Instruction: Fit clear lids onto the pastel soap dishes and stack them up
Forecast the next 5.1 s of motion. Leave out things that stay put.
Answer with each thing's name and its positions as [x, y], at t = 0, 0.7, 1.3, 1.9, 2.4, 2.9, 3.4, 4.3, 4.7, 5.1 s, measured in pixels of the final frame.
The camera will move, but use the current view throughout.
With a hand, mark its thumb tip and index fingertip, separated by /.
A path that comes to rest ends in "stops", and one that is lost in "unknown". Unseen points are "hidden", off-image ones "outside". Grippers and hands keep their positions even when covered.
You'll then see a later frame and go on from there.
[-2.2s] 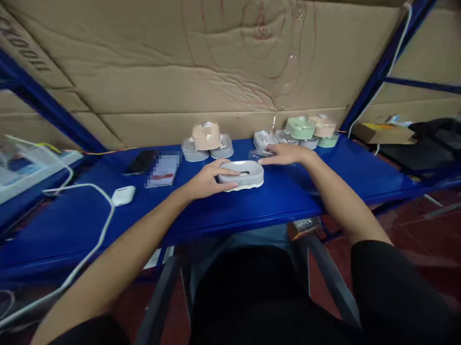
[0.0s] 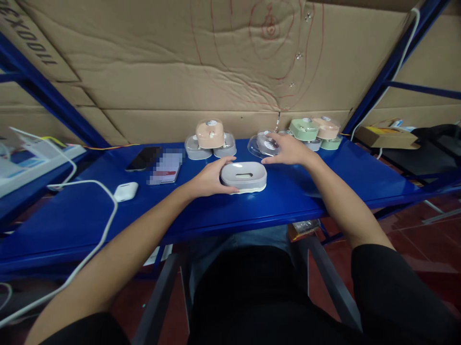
grey soap dish: [244, 175] [246, 178] [248, 178] [243, 177] [239, 167] [274, 123] [276, 128] [277, 128] [277, 128] [282, 131]
clear lid: [262, 146] [257, 148] [254, 154] [242, 171] [240, 162] [274, 118] [276, 123] [277, 123] [277, 123] [282, 125]
peach soap dish: [210, 135] [210, 135] [210, 135] [210, 135] [210, 135] [210, 135] [210, 135] [213, 131] [217, 132] [246, 175]
clear lid: [210, 127] [210, 127] [210, 127] [210, 127] [210, 127] [210, 127] [210, 127] [213, 124] [216, 126] [247, 170]
left hand: [239, 191]/[237, 160] [236, 194]/[240, 159] [244, 195]/[241, 161] [242, 193]/[235, 153] [236, 181]/[230, 150] [226, 163]/[215, 137] [229, 165]/[222, 144] [225, 142]/[209, 119] [227, 149]/[214, 128] [236, 193]/[249, 161]
right hand: [261, 164]/[263, 138] [255, 167]/[256, 140] [253, 172]/[251, 146] [242, 190]/[235, 160] [243, 184]/[233, 153] [268, 131]/[281, 115] [271, 132]/[284, 127] [269, 129]/[280, 124] [272, 127]/[280, 123] [247, 187]/[236, 158]

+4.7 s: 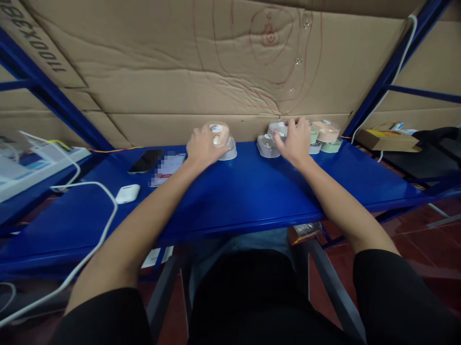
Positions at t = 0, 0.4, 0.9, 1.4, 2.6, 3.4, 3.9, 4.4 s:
peach soap dish: [218, 135] [246, 178] [244, 180] [244, 173] [229, 164] [248, 180] [250, 180] [246, 179]
clear lid: [218, 129] [247, 173] [250, 161] [271, 158] [268, 165] [269, 164] [254, 155] [245, 173]
left hand: [228, 151]/[216, 131] [237, 195]/[250, 164] [241, 195]/[242, 157] [237, 182]/[240, 178] [228, 172]/[225, 169] [236, 196]/[244, 181] [244, 196]/[241, 158] [245, 195]/[238, 155]
right hand: [273, 130]/[281, 126] [247, 190]/[236, 161] [250, 175]/[247, 157] [263, 172]/[270, 159] [272, 180]/[270, 163] [270, 180]/[270, 162] [253, 173]/[252, 148] [242, 188]/[239, 162]

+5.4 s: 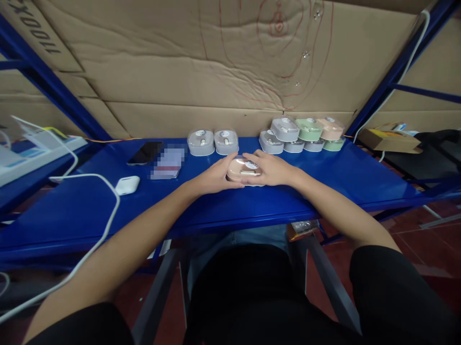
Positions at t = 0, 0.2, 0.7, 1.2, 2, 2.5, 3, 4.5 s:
peach soap dish: [244, 172] [245, 172] [247, 173] [245, 172] [240, 169] [311, 96] [324, 116] [328, 117]
clear lid: [245, 167] [246, 168] [248, 168] [245, 168] [240, 163] [313, 92] [325, 110] [329, 110]
grey soap dish: [226, 143] [226, 143] [226, 143] [226, 143] [226, 143] [226, 143] [226, 143] [240, 162]
clear lid: [226, 137] [226, 137] [226, 137] [226, 137] [226, 137] [226, 137] [226, 137] [239, 155]
left hand: [245, 188]/[243, 154] [246, 187]/[244, 155] [245, 185]/[243, 157] [238, 186]/[242, 159] [232, 182]/[233, 156] [229, 162]/[225, 142] [230, 164]/[228, 148] [218, 148]/[217, 144]
right hand: [241, 182]/[240, 157] [242, 184]/[241, 157] [247, 188]/[241, 158] [244, 188]/[240, 158] [249, 184]/[238, 155] [299, 114]/[319, 90] [320, 121]/[342, 108] [228, 160]/[240, 142]

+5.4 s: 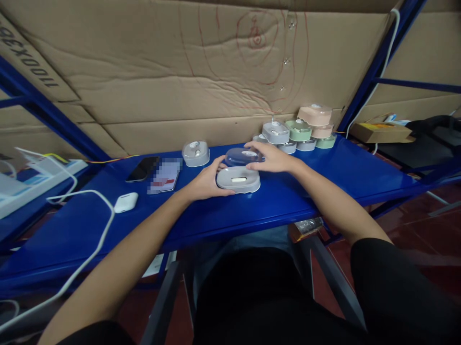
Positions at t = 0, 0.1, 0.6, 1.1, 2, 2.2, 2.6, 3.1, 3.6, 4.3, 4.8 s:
grey soap dish: [238, 179] [238, 178] [226, 157] [219, 163] [238, 172] [238, 178] stops
clear lid: [243, 156] [253, 146] [258, 150] [259, 162] [263, 162] [262, 162] [250, 153] [239, 173] stops
left hand: [236, 193]/[232, 157] [236, 191]/[237, 167] [224, 167]/[223, 164] [223, 170]/[215, 169] [233, 186]/[233, 176] [233, 192]/[234, 178] [239, 194]/[229, 157] [239, 194]/[233, 161] stops
right hand: [245, 168]/[241, 149] [251, 154]/[252, 141] [254, 154]/[260, 149] [261, 174]/[262, 160] [261, 176]/[263, 162] [262, 176]/[265, 163] [251, 170]/[249, 145] [243, 189]/[232, 165] [241, 188]/[231, 163] [242, 188]/[231, 164] [243, 191]/[231, 163]

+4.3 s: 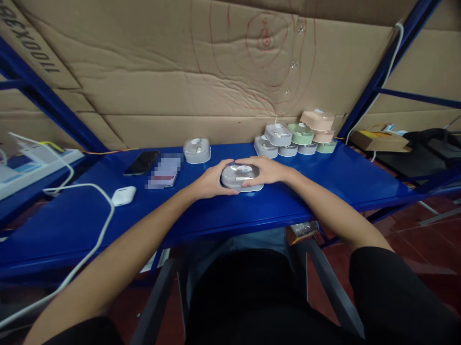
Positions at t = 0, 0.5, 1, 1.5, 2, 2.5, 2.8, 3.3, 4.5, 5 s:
grey soap dish: [241, 177] [240, 177] [243, 153] [289, 118] [290, 121] [292, 121] [292, 120] [292, 120] [295, 122] [295, 122]
clear lid: [241, 172] [240, 172] [243, 147] [290, 113] [291, 115] [293, 115] [292, 115] [292, 114] [296, 116] [296, 116]
grey soap dish: [197, 151] [197, 151] [197, 151] [197, 151] [197, 151] [203, 151] [201, 150] [208, 164] [235, 172] [235, 170]
clear lid: [197, 146] [197, 146] [197, 146] [197, 146] [197, 146] [201, 143] [200, 144] [207, 156] [257, 153] [260, 158]
left hand: [239, 194]/[237, 162] [238, 193]/[237, 163] [232, 170]/[219, 140] [222, 159]/[217, 151] [221, 160]/[217, 154] [213, 164]/[209, 144] [212, 165]/[207, 150] [216, 161]/[202, 146] [232, 185]/[233, 173] [232, 178]/[232, 174]
right hand: [243, 187]/[233, 164] [243, 191]/[232, 162] [245, 166]/[244, 136] [284, 121]/[300, 110] [286, 124]/[302, 114] [288, 123]/[305, 112] [290, 125]/[303, 113] [292, 119]/[299, 109] [250, 165]/[255, 153] [253, 166]/[258, 159]

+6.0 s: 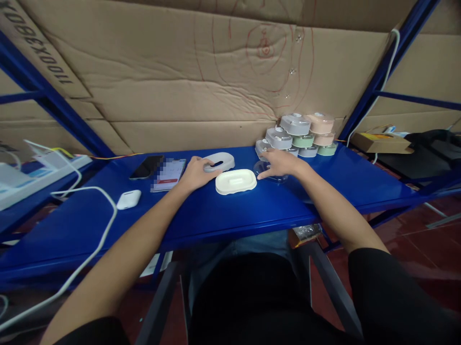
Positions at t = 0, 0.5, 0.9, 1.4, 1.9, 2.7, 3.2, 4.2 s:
grey soap dish: [219, 163] [221, 159] [222, 158] [239, 176] [246, 180] stops
clear lid: [265, 170] [266, 169] [266, 169] [267, 169] [256, 154] [245, 174] stops
cream soap dish base: [236, 182] [235, 181] [238, 181] [241, 190] [251, 192] [256, 191] stops
left hand: [221, 171]/[216, 166] [224, 167]/[216, 164] [224, 168]/[218, 164] [235, 189]/[233, 179] [239, 195]/[238, 161] [242, 195]/[237, 158] stops
right hand: [257, 179]/[257, 159] [242, 194]/[236, 168] [246, 193]/[238, 168] [267, 184]/[266, 166] [257, 170]/[251, 146] [248, 186]/[236, 168] [245, 189]/[234, 167] [248, 192]/[233, 170]

